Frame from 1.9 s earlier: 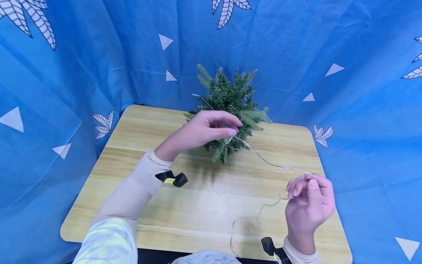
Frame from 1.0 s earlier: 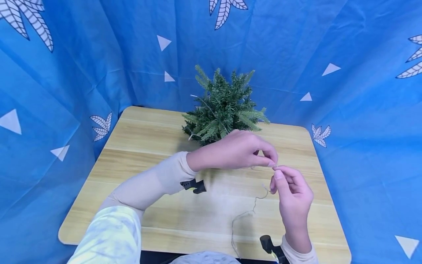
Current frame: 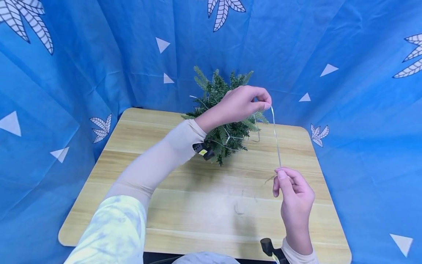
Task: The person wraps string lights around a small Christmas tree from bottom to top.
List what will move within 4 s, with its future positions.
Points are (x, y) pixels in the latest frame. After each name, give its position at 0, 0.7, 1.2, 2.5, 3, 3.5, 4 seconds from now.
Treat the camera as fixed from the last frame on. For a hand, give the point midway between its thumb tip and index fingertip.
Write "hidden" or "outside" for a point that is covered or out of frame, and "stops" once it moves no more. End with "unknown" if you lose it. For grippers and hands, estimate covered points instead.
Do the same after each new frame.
white string lights: (274, 126) (277, 156) (270, 164) (294, 108) (302, 82) (298, 71) (296, 64)
left hand: (267, 106) (277, 139) (281, 167) (294, 83) (303, 54) (301, 27) (297, 17)
right hand: (276, 173) (281, 164) (281, 169) (278, 171) (284, 168) (281, 160) (277, 157)

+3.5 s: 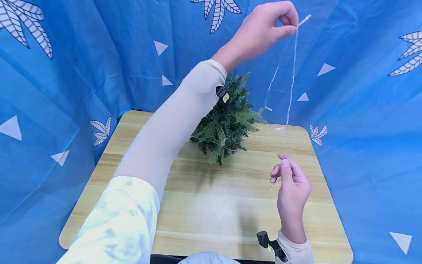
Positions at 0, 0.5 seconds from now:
left hand: (295, 28) (290, 18)

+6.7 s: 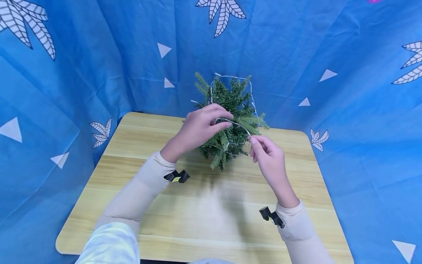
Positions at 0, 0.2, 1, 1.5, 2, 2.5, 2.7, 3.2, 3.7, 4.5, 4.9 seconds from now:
white string lights: (234, 122) (236, 121) (233, 112) (232, 112) (232, 111) (232, 109) stops
left hand: (229, 121) (229, 121) (226, 116) (219, 106) stops
right hand: (247, 139) (252, 134) (270, 123) (273, 123) (276, 119) (278, 103) (273, 93) (250, 75) (236, 77) (228, 102) (231, 109)

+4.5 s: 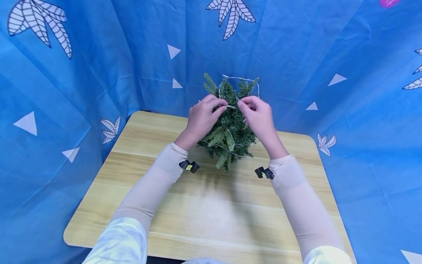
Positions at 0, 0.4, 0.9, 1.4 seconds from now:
right hand: (236, 102) (238, 109) (240, 117) (236, 122)

